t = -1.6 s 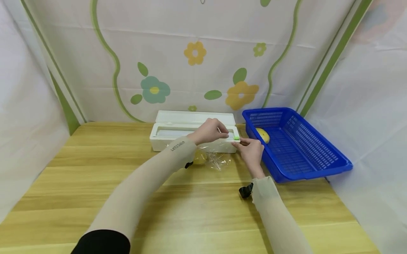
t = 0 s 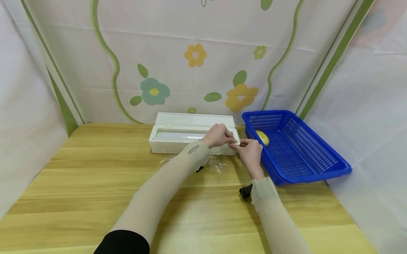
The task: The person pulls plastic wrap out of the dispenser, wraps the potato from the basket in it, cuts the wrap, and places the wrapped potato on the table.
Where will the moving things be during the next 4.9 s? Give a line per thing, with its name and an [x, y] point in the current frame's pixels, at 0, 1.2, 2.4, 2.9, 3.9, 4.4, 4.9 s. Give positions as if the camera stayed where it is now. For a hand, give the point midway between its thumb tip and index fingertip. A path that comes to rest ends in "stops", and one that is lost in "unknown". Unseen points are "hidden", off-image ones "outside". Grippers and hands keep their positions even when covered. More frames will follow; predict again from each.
clear plastic wrap sheet: [211, 162] [213, 162] [198, 158] stops
green slide cutter: [235, 140] [231, 142] [193, 140] [163, 138] [155, 137] stops
left hand: [235, 142] [232, 143] [194, 141] [162, 140] [156, 139] [166, 142] [165, 145]
right hand: [234, 143] [234, 145] [234, 142] [234, 143] [233, 143] [233, 144] [233, 151]

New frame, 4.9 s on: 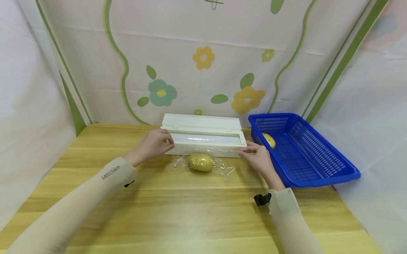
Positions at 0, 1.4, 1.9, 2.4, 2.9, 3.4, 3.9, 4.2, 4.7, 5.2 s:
clear plastic wrap sheet: [202, 160] [203, 164] [202, 170] stops
left hand: [172, 146] [169, 153] [165, 165] [160, 172] [159, 173] [167, 174] [166, 173] [166, 173] [167, 167] [187, 166]
right hand: [240, 153] [242, 154] [240, 168] [240, 177] [236, 177] [233, 179] [230, 184] [228, 183] [230, 179] [215, 164]

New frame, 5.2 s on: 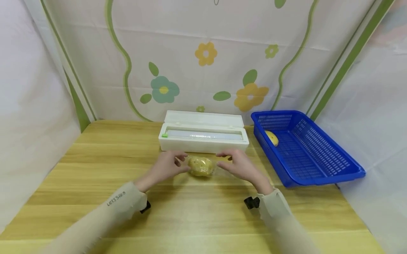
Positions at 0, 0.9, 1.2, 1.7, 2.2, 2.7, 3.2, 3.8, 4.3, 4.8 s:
clear plastic wrap sheet: [202, 167] [203, 167] [204, 169] [206, 171] [206, 173] [205, 174] [202, 178] [204, 181] [204, 181] [201, 183]
left hand: [189, 163] [194, 164] [193, 163] [194, 164] [193, 165] [193, 165] [195, 166] [199, 168] [199, 168] [195, 168]
right hand: [217, 161] [209, 163] [209, 166] [208, 166] [208, 168] [206, 170] [205, 179] [207, 183] [207, 184] [215, 186]

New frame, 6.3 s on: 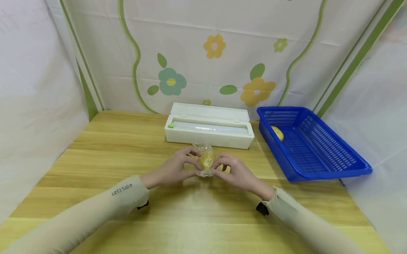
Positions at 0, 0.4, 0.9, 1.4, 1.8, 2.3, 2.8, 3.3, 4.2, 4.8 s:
yellow potato: [206, 162] [206, 163] [207, 164] [208, 165] [208, 165] [209, 164] [212, 166] stops
left hand: [201, 175] [202, 169] [203, 160] [204, 159] [207, 158] [209, 162] [212, 167] [212, 165] [211, 162] [211, 156]

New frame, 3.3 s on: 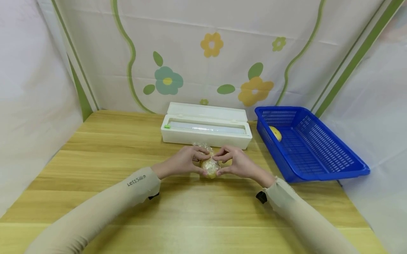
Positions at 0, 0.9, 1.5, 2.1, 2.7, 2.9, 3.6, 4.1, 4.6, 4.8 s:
clear plastic wrap sheet: [209, 164] [208, 165] [210, 164] [211, 165] [219, 174] [218, 177] [215, 178] stops
left hand: [209, 166] [208, 163] [208, 157] [211, 160] [207, 158] [207, 161] [211, 163] [206, 181] [209, 188] [211, 190]
right hand: [215, 168] [216, 167] [218, 159] [219, 154] [219, 167] [216, 166] [220, 168] [229, 184] [222, 191] [220, 193]

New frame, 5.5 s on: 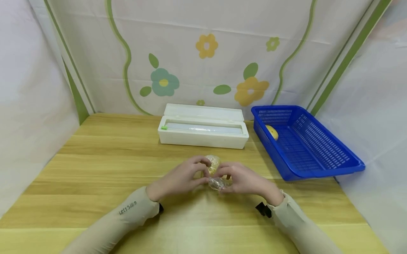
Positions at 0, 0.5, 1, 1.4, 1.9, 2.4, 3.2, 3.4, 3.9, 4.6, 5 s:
yellow potato: [212, 167] [212, 171] [212, 171] [211, 172] [212, 175] stops
left hand: [208, 183] [208, 184] [209, 178] [208, 173] [210, 170] stops
right hand: [216, 188] [215, 174] [215, 172] [216, 168] [217, 163] [213, 168] [212, 171] [212, 172] [213, 174] [213, 170] [214, 167]

